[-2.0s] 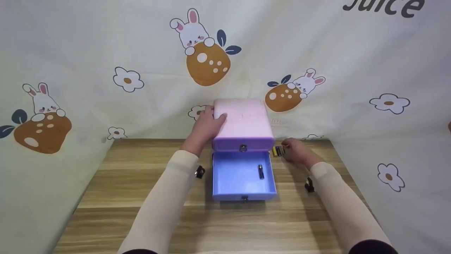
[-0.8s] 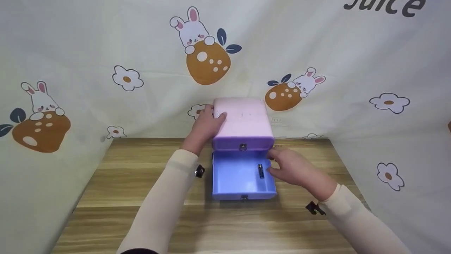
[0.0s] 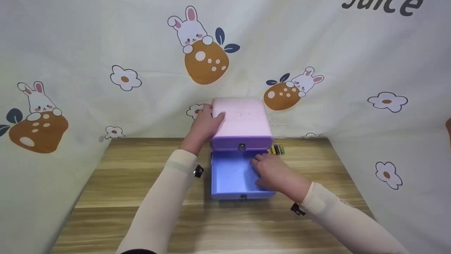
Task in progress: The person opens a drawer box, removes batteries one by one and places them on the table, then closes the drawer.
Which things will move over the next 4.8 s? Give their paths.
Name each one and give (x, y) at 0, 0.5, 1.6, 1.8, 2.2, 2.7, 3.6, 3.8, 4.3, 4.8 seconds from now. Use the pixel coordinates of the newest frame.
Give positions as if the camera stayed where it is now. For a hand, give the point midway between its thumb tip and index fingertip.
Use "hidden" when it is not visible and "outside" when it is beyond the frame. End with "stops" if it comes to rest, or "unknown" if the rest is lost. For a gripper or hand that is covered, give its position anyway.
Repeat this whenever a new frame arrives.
black battery: hidden hidden hidden hidden hidden (257, 176) (256, 169) (257, 168) (264, 166) (273, 162)
right hand: (252, 176) (254, 171) (254, 171) (254, 172) (253, 173) (252, 175) (251, 174) (253, 173) (259, 170) (266, 166)

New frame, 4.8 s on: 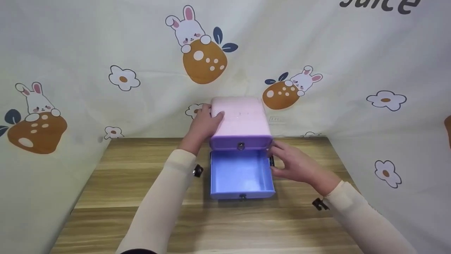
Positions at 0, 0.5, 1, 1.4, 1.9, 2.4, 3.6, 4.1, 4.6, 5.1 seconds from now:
black battery: (272, 161) (277, 157) (282, 151) (285, 147) (287, 144) (288, 140) (290, 135) (290, 134) (289, 137) (288, 140)
right hand: (265, 165) (272, 161) (277, 155) (280, 151) (282, 148) (283, 145) (286, 139) (285, 139) (285, 141) (284, 144)

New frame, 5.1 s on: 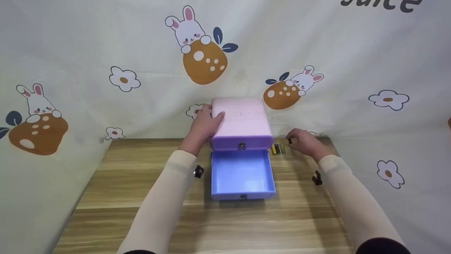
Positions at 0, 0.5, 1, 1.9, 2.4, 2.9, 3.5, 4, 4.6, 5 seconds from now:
right hand: (286, 144) (286, 146) (284, 148) (282, 151) (283, 152) (285, 148) (278, 153) (250, 203) (241, 213) (244, 213)

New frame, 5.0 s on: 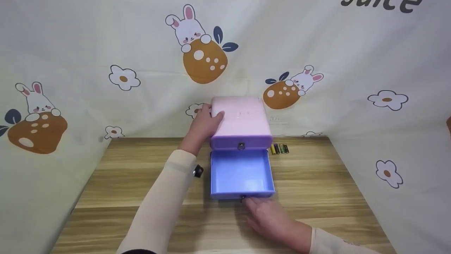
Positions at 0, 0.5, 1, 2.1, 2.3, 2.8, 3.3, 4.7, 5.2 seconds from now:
blue plastic drawer: (242, 175) (242, 174) (242, 174) (242, 167) (242, 166) (241, 164) (241, 162) (240, 158) (239, 156)
right hand: (243, 213) (244, 210) (243, 208) (240, 196) (240, 195) (239, 189) (238, 184) (236, 170) (235, 168)

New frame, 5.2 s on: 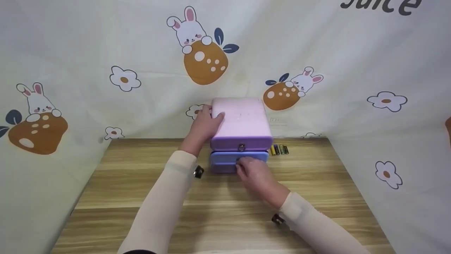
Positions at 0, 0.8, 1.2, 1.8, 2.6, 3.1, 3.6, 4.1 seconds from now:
right hand: (235, 169) (234, 167) (235, 167) (239, 182) stops

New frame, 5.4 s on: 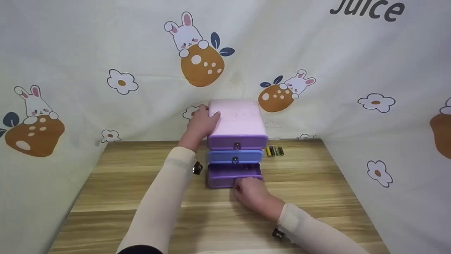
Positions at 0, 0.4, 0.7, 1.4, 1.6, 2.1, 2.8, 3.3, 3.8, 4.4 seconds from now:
purple plastic drawer: (234, 174) (234, 176) (235, 177) (235, 182) (235, 183) stops
right hand: (235, 192) (237, 195) (236, 200) (239, 210) (238, 213) (239, 219) (237, 222) (235, 214) (238, 195) (241, 188)

